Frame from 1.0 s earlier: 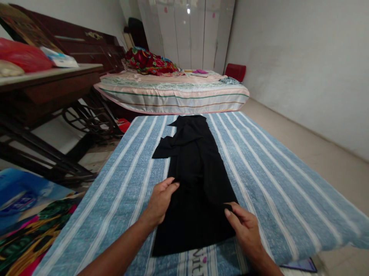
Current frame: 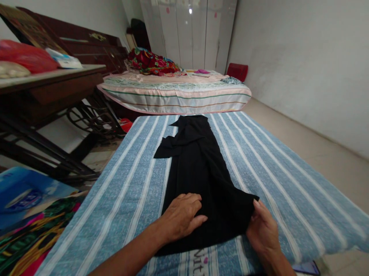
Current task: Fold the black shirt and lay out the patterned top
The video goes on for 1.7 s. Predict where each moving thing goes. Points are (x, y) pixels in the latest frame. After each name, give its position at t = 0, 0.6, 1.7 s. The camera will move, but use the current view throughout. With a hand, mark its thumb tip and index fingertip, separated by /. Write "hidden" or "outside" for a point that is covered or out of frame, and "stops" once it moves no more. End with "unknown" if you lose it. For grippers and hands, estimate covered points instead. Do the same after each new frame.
left hand: (205, 219)/(201, 214) (202, 197)/(204, 197) (218, 162)/(216, 156)
right hand: (252, 202)/(249, 200) (225, 222)/(218, 220) (206, 229)/(208, 201)

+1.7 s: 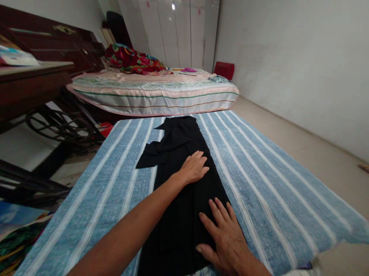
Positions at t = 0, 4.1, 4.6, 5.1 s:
black shirt: (183, 188) (171, 156) (176, 156) (176, 160)
left hand: (208, 169)/(206, 162) (94, 159)/(91, 164) unknown
right hand: (198, 250)/(199, 216) (174, 151)/(175, 144) (175, 152)/(176, 145) (177, 154)/(178, 148)

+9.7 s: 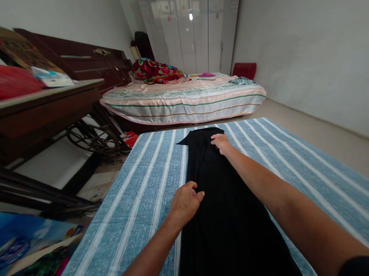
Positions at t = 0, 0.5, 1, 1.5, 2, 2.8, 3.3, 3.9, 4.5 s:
black shirt: (222, 195) (220, 190) (221, 189) (220, 193) (221, 196) (231, 225) (244, 268) (246, 274) (246, 274)
left hand: (200, 192)/(198, 189) (200, 197)/(195, 209) (209, 204)/(209, 187) (218, 205)/(211, 183) (220, 207)/(212, 184) (228, 226)/(218, 199) outside/(223, 243) outside outside
right hand: (210, 136)/(211, 136) (212, 134)/(213, 135) (211, 135)/(213, 135) (221, 177)/(228, 181) (228, 177)/(227, 173) outside/(231, 231) outside outside outside

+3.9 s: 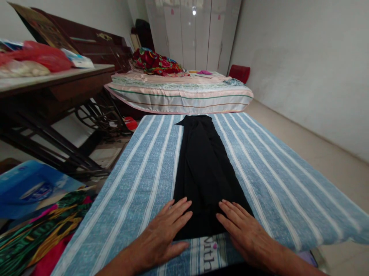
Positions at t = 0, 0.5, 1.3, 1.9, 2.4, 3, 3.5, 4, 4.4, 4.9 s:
left hand: (182, 242)/(193, 214) (180, 240)/(199, 223) (195, 236)/(201, 226) (204, 232)/(209, 231) (203, 231)/(207, 232) (196, 220)/(202, 221) (200, 203)/(208, 201) (204, 208)/(209, 207) (204, 217)/(210, 208) (201, 234)/(210, 213)
right hand: (238, 231)/(216, 217) (230, 229)/(212, 218) (224, 223)/(219, 221) (226, 228)/(217, 224) (223, 227)/(217, 227) (225, 218)/(218, 211) (231, 203)/(218, 195) (231, 206)/(220, 202) (221, 222)/(214, 209) (212, 235)/(209, 210)

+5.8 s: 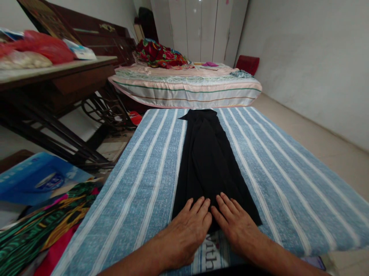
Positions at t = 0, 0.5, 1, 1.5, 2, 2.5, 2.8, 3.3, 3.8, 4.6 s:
black shirt: (210, 163) (209, 162) (209, 158) (208, 159) (208, 163) (206, 167) (206, 166) (212, 163) (211, 159) (203, 149)
left hand: (191, 242)/(213, 214) (203, 224)/(211, 212) (204, 201)/(211, 201) (203, 205)/(209, 207) (202, 213)/(212, 208) (196, 217)/(210, 207) (195, 219)/(210, 206) (195, 207)/(218, 211) (198, 186)/(201, 193) (190, 122)/(192, 122)
right hand: (221, 223)/(212, 209) (226, 214)/(213, 205) (223, 204)/(213, 199) (220, 210)/(211, 200) (243, 222)/(220, 203) (229, 215)/(220, 209) (230, 213)/(219, 207) (252, 207)/(227, 203) (240, 185)/(244, 192) (209, 122)/(207, 121)

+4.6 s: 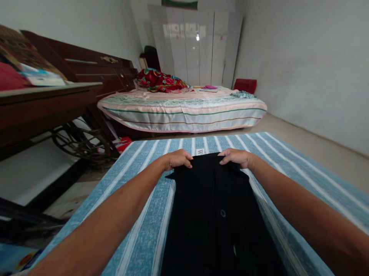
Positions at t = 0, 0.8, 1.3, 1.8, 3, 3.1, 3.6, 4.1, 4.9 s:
left hand: (191, 168)/(194, 168) (188, 163)/(189, 158) (184, 171)/(182, 165) (192, 167)/(187, 160) (194, 171)/(192, 166) (194, 171)/(194, 165) (194, 168)/(195, 163) (195, 173)/(192, 165) (194, 162)/(192, 160)
right hand: (221, 166)/(217, 164) (225, 165)/(224, 160) (229, 161)/(233, 157) (227, 166)/(230, 162) (214, 174)/(214, 164) (214, 175)/(213, 164) (214, 175)/(212, 164) (214, 174)/(211, 165) (212, 163)/(213, 160)

